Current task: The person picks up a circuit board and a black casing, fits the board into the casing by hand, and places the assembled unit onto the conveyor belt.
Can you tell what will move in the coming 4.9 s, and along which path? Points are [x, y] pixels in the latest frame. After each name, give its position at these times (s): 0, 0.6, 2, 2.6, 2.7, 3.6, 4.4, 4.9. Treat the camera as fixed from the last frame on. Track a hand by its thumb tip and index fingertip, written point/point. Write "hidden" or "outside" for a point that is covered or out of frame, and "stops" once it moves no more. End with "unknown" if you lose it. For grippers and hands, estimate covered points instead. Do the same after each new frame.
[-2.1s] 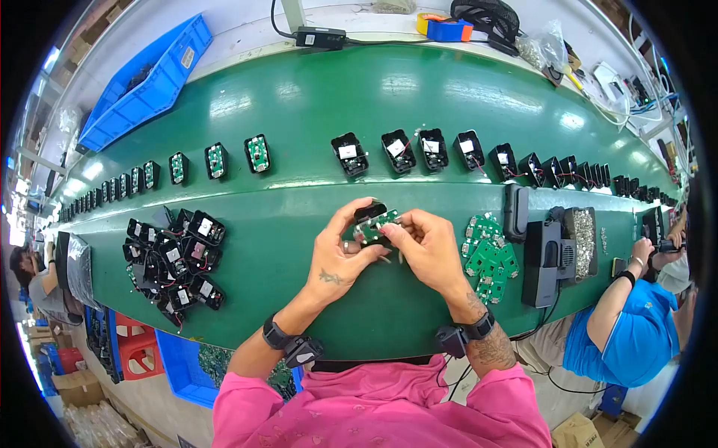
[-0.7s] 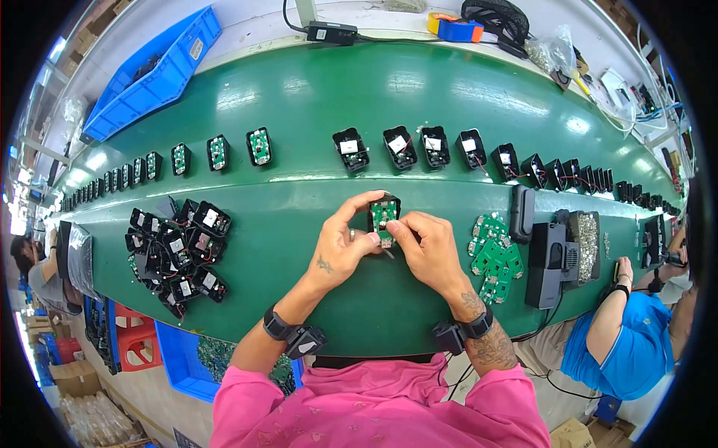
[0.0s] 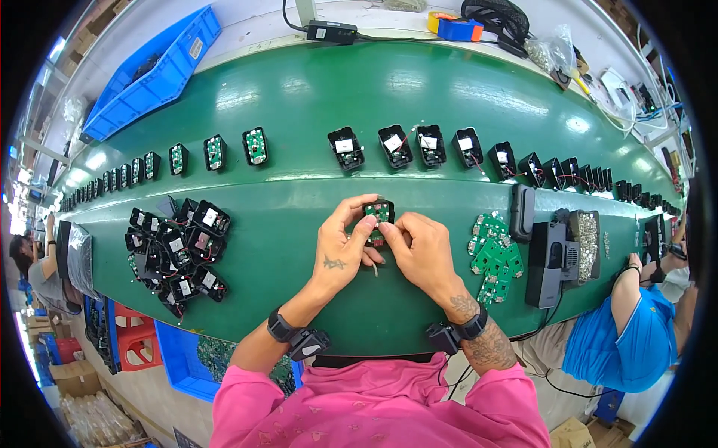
black plastic casing: [378, 218] [374, 222] [302, 130] stops
green circuit board: [378, 221] [374, 222] [302, 128] stops
black plastic casing: [346, 149] [346, 149] [376, 189] [380, 206] [380, 201] [408, 209] stops
green circuit board: hidden hidden [493, 255] [398, 245] [399, 228] [398, 225] [409, 225] [409, 226]
left hand: [371, 217]/[373, 199] [368, 218]/[370, 203] [366, 192]/[369, 170] [390, 226]/[394, 224] [389, 228]/[395, 221] [407, 247]/[394, 194] [409, 237]/[402, 199] [401, 236]/[404, 194]
right hand: [384, 227]/[395, 232] [382, 220]/[381, 195] [490, 264]/[507, 240] [418, 237]/[414, 233] [418, 223]/[416, 229] [415, 223]/[418, 231] [414, 236]/[407, 233] [419, 235]/[418, 232]

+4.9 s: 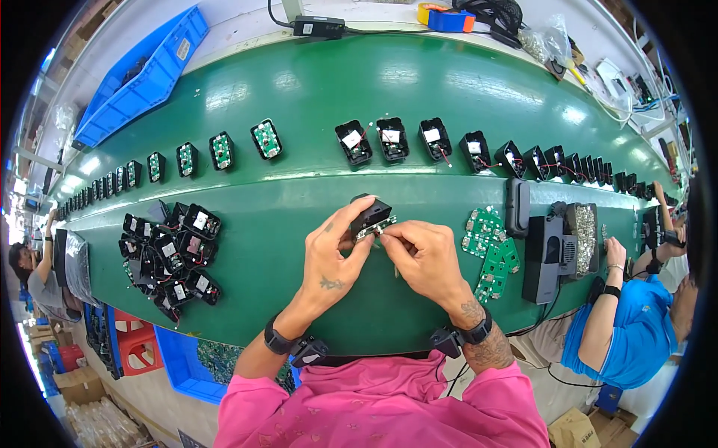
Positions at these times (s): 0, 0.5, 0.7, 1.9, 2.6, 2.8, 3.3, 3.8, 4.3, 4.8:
black plastic casing: [370, 216] [382, 222] [382, 222] [380, 210] [390, 206] [394, 207] [396, 212] [404, 216] [417, 222] [313, 139]
green circuit board: [376, 227] [384, 235] [386, 234] [406, 220] [390, 229] [392, 221] [392, 214] [398, 216] [411, 221] [307, 140]
left hand: [369, 237]/[370, 196] [370, 245]/[389, 208] [375, 246]/[391, 209] [381, 242]/[371, 185] [366, 227]/[377, 186] [372, 227]/[374, 182] [382, 216]/[375, 190] [382, 214]/[380, 192] [391, 223]/[389, 203] [291, 130]/[293, 125]
right hand: [386, 236]/[386, 233] [394, 245]/[393, 240] [396, 244]/[395, 239] [420, 215]/[421, 236] [394, 235]/[399, 247] [396, 228]/[401, 242] [399, 223]/[403, 223] [400, 221]/[399, 185] [406, 225]/[405, 194] [388, 223]/[392, 188]

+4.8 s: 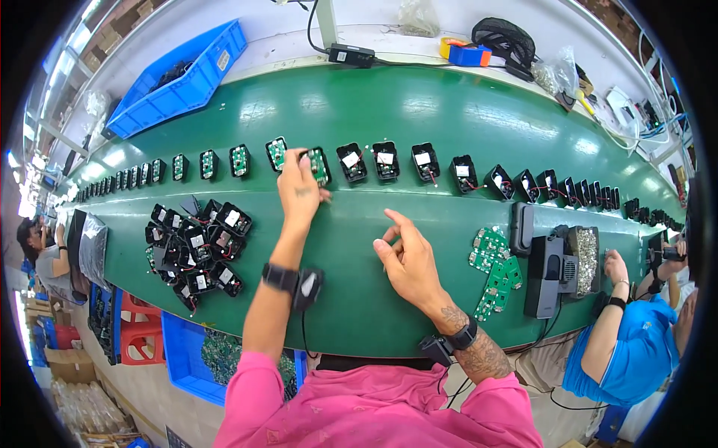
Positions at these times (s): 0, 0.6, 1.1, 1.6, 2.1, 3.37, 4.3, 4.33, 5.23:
black plastic casing: [351, 164] [351, 164] [349, 168] [387, 218] [391, 225] [408, 249] [415, 229] [416, 230] [426, 238]
green circuit board: hidden hidden [494, 270] [459, 206] [412, 242] [410, 246] [417, 239] [419, 241] [423, 249]
left hand: [306, 158]/[309, 154] [340, 153]/[324, 140] [362, 176]/[342, 141] [394, 229]/[397, 233] [403, 248]/[405, 240] [418, 256]/[415, 227] [412, 248]/[407, 216] [412, 249]/[409, 217] [418, 257]/[426, 225]
right hand: [381, 244]/[388, 213] [467, 212]/[469, 210] [492, 279]/[499, 262] [455, 218]/[463, 208] [419, 243]/[415, 232] [418, 246]/[416, 236] [423, 251]/[425, 251] [423, 251]/[425, 251] [432, 256]/[436, 257]

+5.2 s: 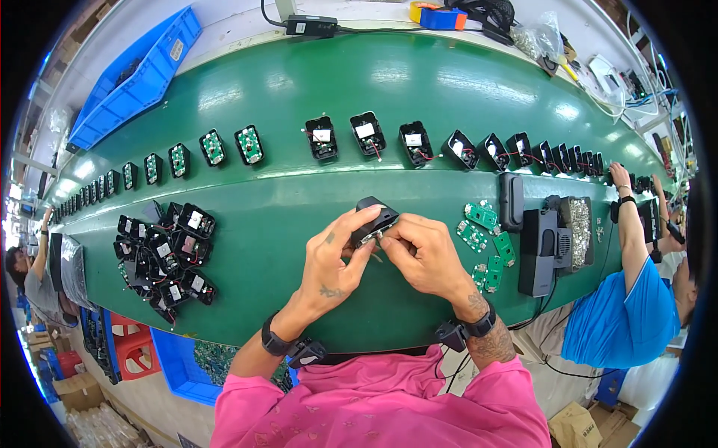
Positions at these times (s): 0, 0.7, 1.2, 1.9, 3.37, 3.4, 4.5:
black plastic casing: [374, 220] [374, 214] [384, 225] [398, 214] [401, 217] [398, 214] hidden
green circuit board: [376, 233] [373, 230] [400, 237] [387, 237] [402, 218] [398, 214] hidden
green circuit board: [455, 251] [455, 251] [455, 251] [455, 251] [455, 251] [455, 251] [468, 232]
left hand: [371, 242]/[374, 204] [382, 241]/[368, 197] [387, 247]/[380, 207] [386, 231]/[381, 196] [388, 208]/[386, 193] [378, 203]/[376, 189] [350, 162]/[321, 116]
right hand: [387, 241]/[392, 241] [394, 228]/[393, 226] [407, 220]/[407, 238] [390, 248]/[395, 256] [403, 217]/[400, 189] [405, 215]/[401, 189] [458, 248]/[450, 220]

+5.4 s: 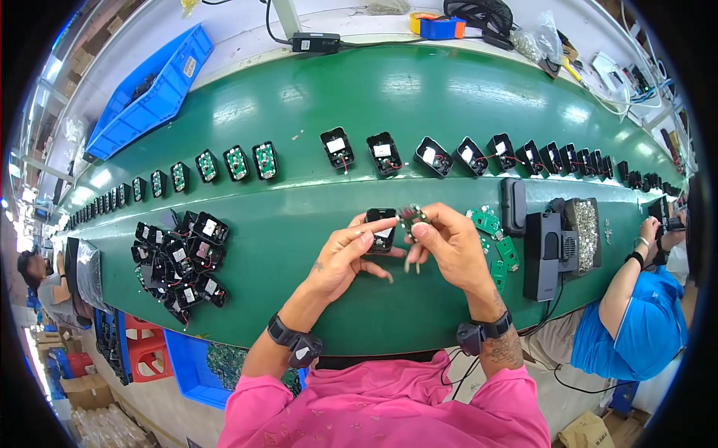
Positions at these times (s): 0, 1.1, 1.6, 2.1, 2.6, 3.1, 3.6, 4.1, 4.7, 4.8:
black plastic casing: [380, 230] [389, 234] [399, 250] [386, 223] [396, 223] [399, 224] [404, 225] [412, 226] [414, 215] [418, 217]
green circuit board: [413, 222] [391, 234] [400, 242] [394, 232] [399, 236] [407, 233] [405, 232] [416, 247] [414, 231] [416, 224]
left hand: [371, 230]/[393, 221] [389, 246]/[385, 207] [401, 251]/[401, 218] [384, 242]/[376, 203] [389, 247]/[389, 208] [392, 249]/[404, 215] [402, 246]/[397, 206] [404, 245]/[412, 210] [394, 232]/[403, 196] [402, 233]/[405, 193]
right hand: [417, 224]/[412, 221] [401, 237]/[405, 215] [397, 243]/[396, 238] [403, 240]/[407, 240] [409, 246]/[413, 247] [410, 244]/[413, 244] [417, 233]/[420, 230] [422, 239]/[423, 247] [420, 234]/[426, 244] [421, 229]/[428, 240]

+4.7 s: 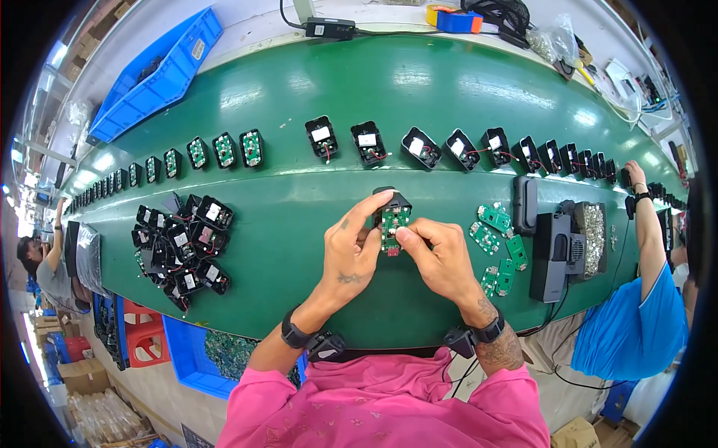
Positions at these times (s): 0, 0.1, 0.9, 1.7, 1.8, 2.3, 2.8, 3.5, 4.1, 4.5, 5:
black plastic casing: [392, 213] [395, 215] [394, 224] [400, 221] [402, 222] [407, 220] [311, 170] [292, 128] stops
green circuit board: [394, 230] [396, 222] [392, 226] [397, 222] [399, 224] [403, 221] [307, 170] [297, 149] [289, 131] stops
black plastic casing: [321, 137] [321, 137] [321, 137] [321, 137] [321, 137] [321, 137] [321, 137] [312, 135] [325, 145] [397, 192] [411, 200]
green circuit board: [485, 237] [485, 237] [485, 237] [485, 237] [485, 237] [485, 237] [485, 237] [492, 230] [492, 217] [410, 220] [416, 215]
left hand: [375, 230]/[385, 192] [382, 232]/[387, 190] [383, 216]/[386, 202] [387, 214]/[391, 198] [388, 216]/[392, 199] [394, 217]/[397, 199] [298, 163]/[303, 151] [307, 156]/[308, 113] [337, 156]/[332, 132] [403, 221]/[408, 214] [421, 233]/[410, 183]
right hand: [401, 233]/[408, 245] [403, 228]/[411, 241] [400, 227]/[398, 191] [405, 224]/[402, 194] [405, 224]/[403, 194] [406, 220]/[406, 194] [407, 222]/[410, 192] [499, 249]/[505, 228] [489, 230]/[489, 222] [417, 227]/[420, 203] [421, 223]/[425, 198]

